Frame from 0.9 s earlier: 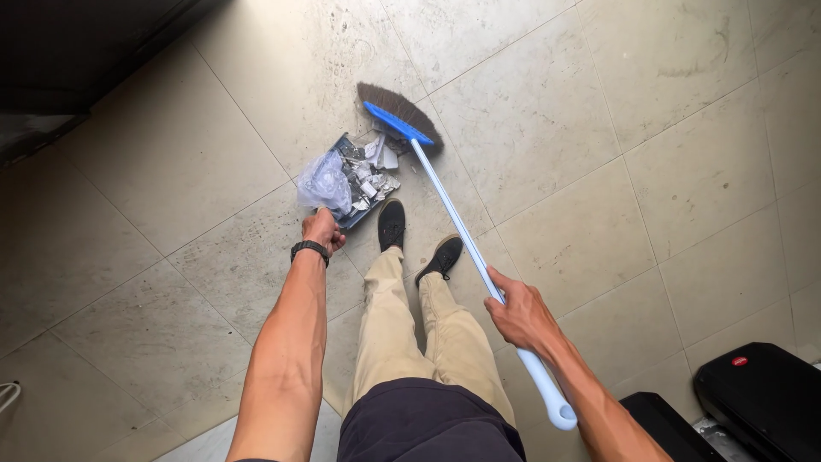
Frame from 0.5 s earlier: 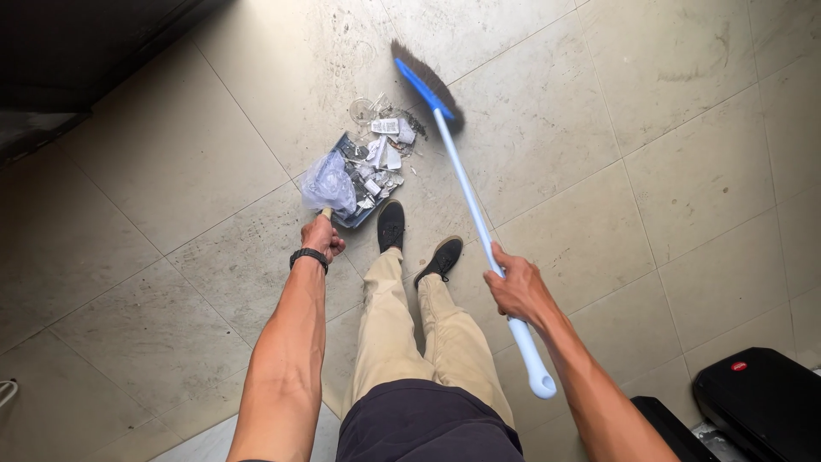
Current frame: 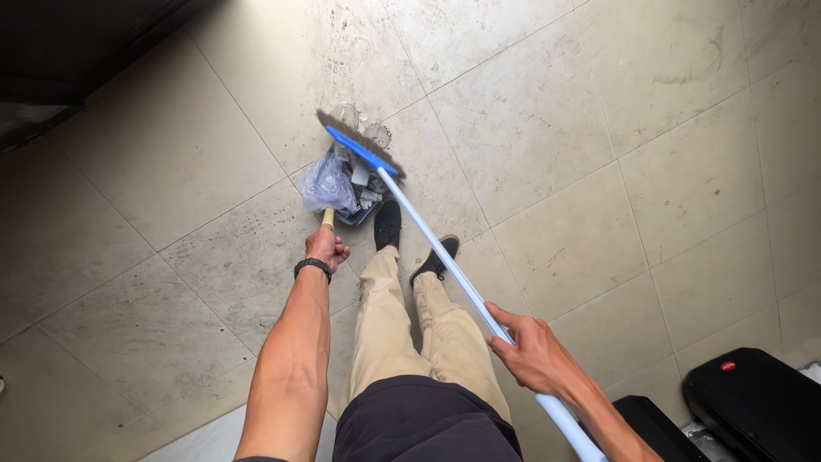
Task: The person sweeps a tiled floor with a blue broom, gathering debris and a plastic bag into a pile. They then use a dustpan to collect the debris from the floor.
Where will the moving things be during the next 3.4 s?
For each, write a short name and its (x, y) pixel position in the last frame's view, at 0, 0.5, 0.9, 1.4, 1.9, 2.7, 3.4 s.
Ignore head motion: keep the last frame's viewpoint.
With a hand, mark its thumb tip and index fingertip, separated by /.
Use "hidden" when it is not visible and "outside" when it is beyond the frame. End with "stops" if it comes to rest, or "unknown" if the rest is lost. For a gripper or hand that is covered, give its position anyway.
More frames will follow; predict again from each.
blue broom: (418, 221) (407, 132) (451, 201) (426, 201) (405, 246) (214, 439) outside
long-handled dustpan: (348, 195) (342, 194) (345, 197) (344, 194) (346, 202) (194, 280) outside
crumpled translucent plastic bag: (327, 184) (322, 191) (322, 196) (321, 191) (324, 215) (195, 304) outside
pile of paper scraps and debris: (367, 173) (369, 162) (361, 183) (369, 170) (367, 193) (256, 206) hidden
left hand: (327, 230)/(335, 234) (326, 238)/(340, 248) (327, 236)/(341, 246) (347, 234)/(351, 242) (339, 251)/(344, 253) (198, 336)/(216, 331) outside
right hand: (495, 337)/(485, 299) (483, 234)/(473, 200) (558, 283)/(538, 251) (501, 291)/(497, 262) (519, 362)/(506, 317) outside outside

